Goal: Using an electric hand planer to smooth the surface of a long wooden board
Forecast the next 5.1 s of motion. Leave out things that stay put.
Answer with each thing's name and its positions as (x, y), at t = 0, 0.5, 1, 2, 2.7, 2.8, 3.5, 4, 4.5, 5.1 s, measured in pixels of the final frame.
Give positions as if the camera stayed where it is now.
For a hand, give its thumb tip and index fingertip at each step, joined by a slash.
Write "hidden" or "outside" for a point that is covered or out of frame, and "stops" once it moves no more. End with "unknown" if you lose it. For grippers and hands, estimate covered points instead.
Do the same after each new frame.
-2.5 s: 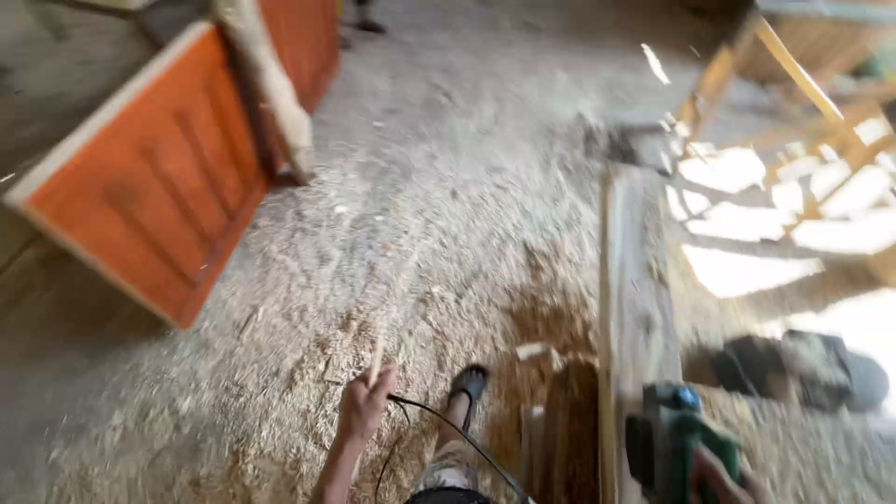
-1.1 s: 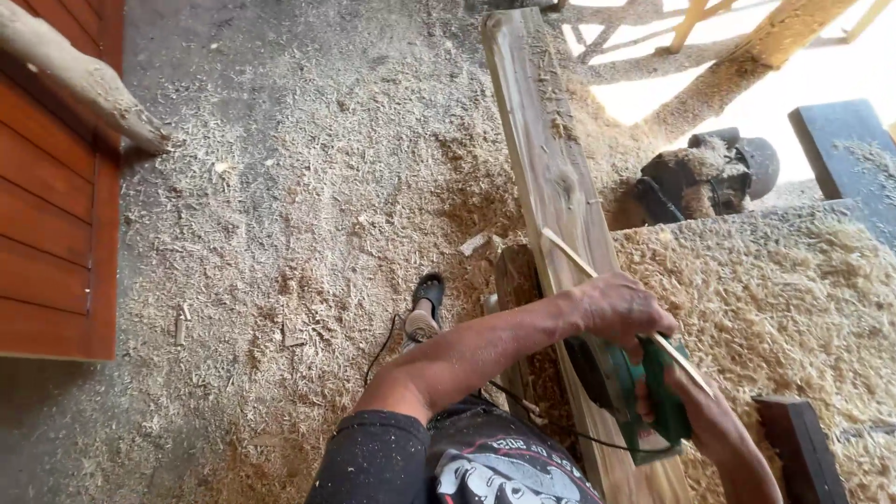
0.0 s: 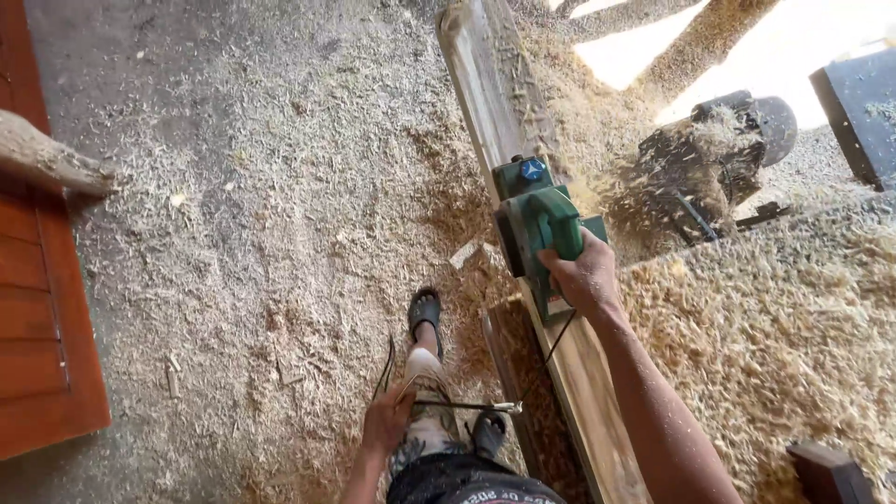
green electric hand planer: (543, 235) (502, 120) (631, 346) (639, 404) (553, 287) (536, 245) (489, 89) (647, 376) (630, 401) (598, 400)
thin wooden stick: (455, 405) (359, 355) (417, 337) (503, 120) (457, 432) (454, 422) (441, 373) (422, 301) (636, 316) (689, 229)
black power cord: (455, 405) (419, 330) (593, 491) (593, 491) (465, 435) (458, 420) (426, 425) (394, 430) stops
left hand: (413, 391)/(412, 388) (374, 356)/(378, 365) (413, 325)/(439, 299) (516, 158)/(561, 162) (420, 412)/(412, 418) (413, 411)/(408, 425) unknown
right hand: (544, 254)/(556, 257) (492, 131)/(502, 117) (587, 387)/(612, 365) (593, 445)/(606, 430) (558, 313)/(567, 314) (541, 266)/(546, 265) (514, 66)/(520, 103) (585, 415)/(607, 377) (541, 428)/(571, 387) (522, 438)/(550, 396)

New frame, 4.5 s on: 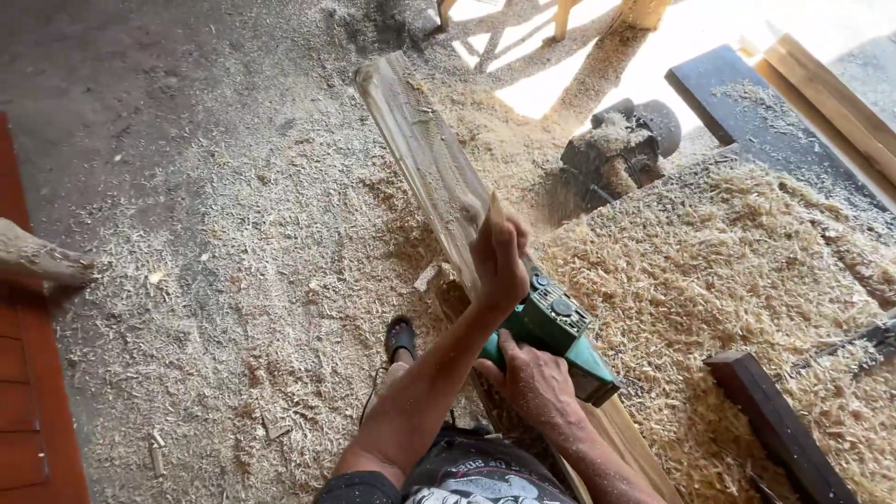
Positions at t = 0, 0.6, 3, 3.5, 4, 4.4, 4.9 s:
green electric hand planer: (549, 329) (528, 339) (429, 150) (379, 57) (513, 241) (477, 171) (402, 37)
thin wooden stick: (497, 224) (525, 161) hidden hidden (361, 366) (355, 368) (351, 370)
black power cord: (370, 399) (370, 399) hidden hidden (387, 345) (417, 321) (412, 327)
left hand: (503, 226)/(524, 238) (535, 173)/(536, 202) unknown
right hand: (479, 365)/(503, 331) (471, 385)/(491, 347) (441, 135)/(440, 164) (373, 36)/(379, 59) (516, 241)/(518, 214) (491, 166)/(486, 187) (397, 11)/(404, 38)

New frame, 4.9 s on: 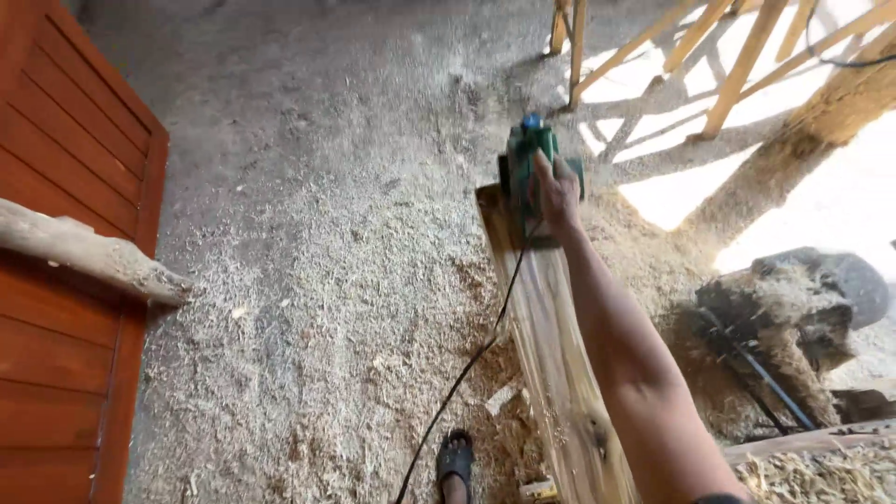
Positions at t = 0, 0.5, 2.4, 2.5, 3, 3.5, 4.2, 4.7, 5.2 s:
green electric hand planer: (535, 179) outside outside outside outside outside outside outside outside
right hand: (536, 152)/(537, 179) outside outside outside outside outside outside outside outside

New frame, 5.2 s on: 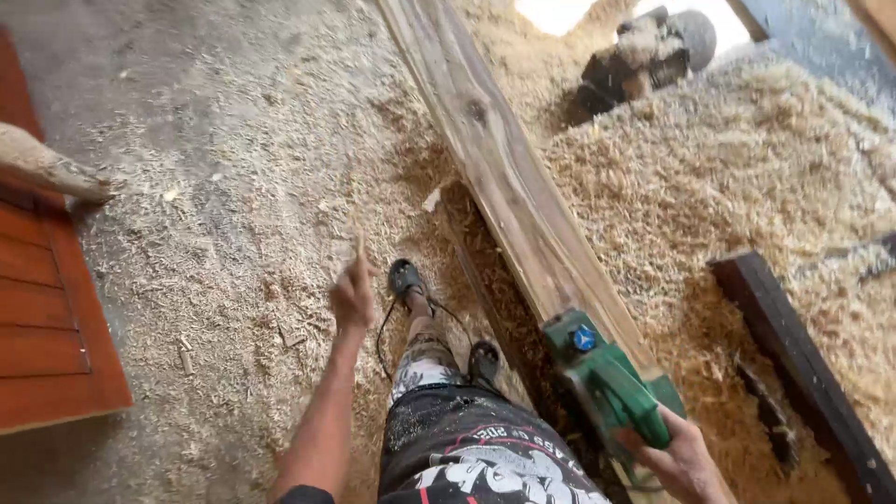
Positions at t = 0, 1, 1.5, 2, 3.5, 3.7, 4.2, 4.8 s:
green electric hand planer: (612, 392) (565, 300) (574, 280) (496, 189) (559, 259) (550, 265) (570, 253) (569, 265)
thin wooden stick: (358, 249) (386, 287) (382, 267) (355, 259) (501, 143) (454, 60) (509, 176) (507, 139)
left hand: (356, 263)/(371, 274) (381, 299)/(400, 306) (390, 268)/(400, 293) (341, 230)/(359, 237) (505, 137)/(525, 174) (476, 89)/(481, 120) (504, 160)/(525, 191) (509, 133)/(530, 159)
right hand: (618, 428)/(625, 423) (582, 320)/(588, 346) (586, 291)/(583, 321) (473, 210)/(490, 195) (497, 304)/(507, 290) (516, 280)/(522, 296) (528, 292)/(528, 279) (531, 297)/(532, 285)

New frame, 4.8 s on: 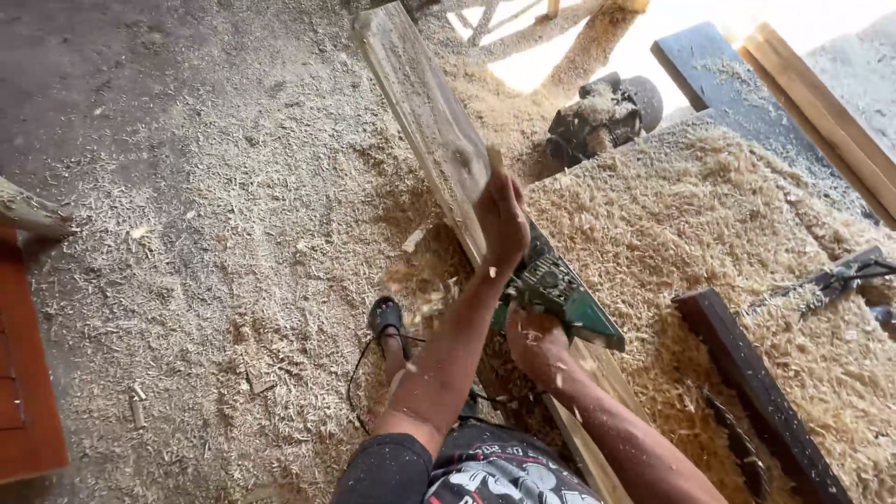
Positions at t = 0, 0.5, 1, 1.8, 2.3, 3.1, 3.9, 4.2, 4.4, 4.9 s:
green electric hand planer: (553, 297) (592, 317) (575, 358) (472, 173) (553, 289) (539, 286) (508, 293) (521, 291) (521, 289) (541, 297)
thin wooden stick: (500, 179) (307, 100) (377, 301) (324, 265) (505, 186) (534, 159) (474, 198) (467, 153) (470, 191) (620, 130)
left hand: (502, 175)/(521, 198) (313, 106)/(355, 129) (374, 308)/(386, 327) (323, 268)/(342, 275) (493, 163)/(511, 182) (547, 164)/(544, 195) (486, 140)/(489, 168) (468, 140)/(479, 156) (492, 214)/(486, 207) (625, 134)/(613, 146)
right hand: (518, 328)/(519, 316) (564, 362)/(577, 345) (585, 389)/(599, 399) (467, 185)/(476, 181) (516, 322)/(528, 293) (493, 321)/(489, 304) (478, 332)/(474, 318) (490, 327)/(485, 308) (484, 331)/(482, 314) (502, 337)/(498, 336)

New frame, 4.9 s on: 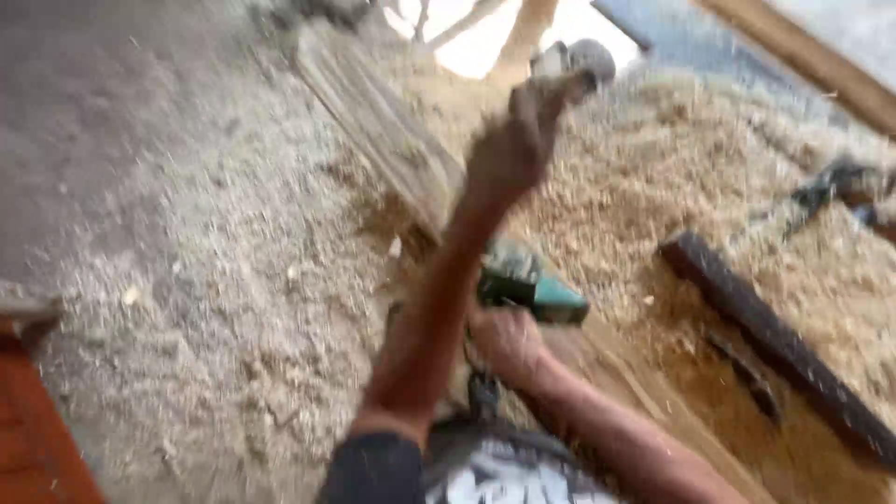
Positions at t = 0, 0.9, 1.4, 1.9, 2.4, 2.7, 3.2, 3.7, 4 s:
green electric hand planer: (521, 283) (481, 255) (388, 153) (323, 76) (571, 333) (584, 351) (468, 220) (375, 111) (415, 181)
thin wooden stick: (549, 105) (413, 319) (417, 301) (384, 261) (388, 302) (414, 329) (329, 305) (277, 316) (276, 342)
black power cord: hidden (438, 314) (430, 290) (389, 215) (423, 303) (465, 351) (401, 315) (344, 292) (336, 323)
left hand: (552, 108)/(548, 122) (421, 326)/(421, 331) (417, 322)/(425, 289) (401, 251)/(390, 255) (404, 307)/(390, 298) (408, 309)/(400, 298) (314, 279)/(319, 281) (261, 295)/(266, 288) (264, 315)/(268, 307)
right hand: (490, 330)/(486, 329) (477, 287)/(492, 280) (381, 174)/(389, 169) (317, 81)/(322, 78) (582, 367)/(591, 362) (601, 392)/(610, 390) (470, 247)/(484, 242) (376, 123)/(373, 120) (416, 195)/(417, 182)

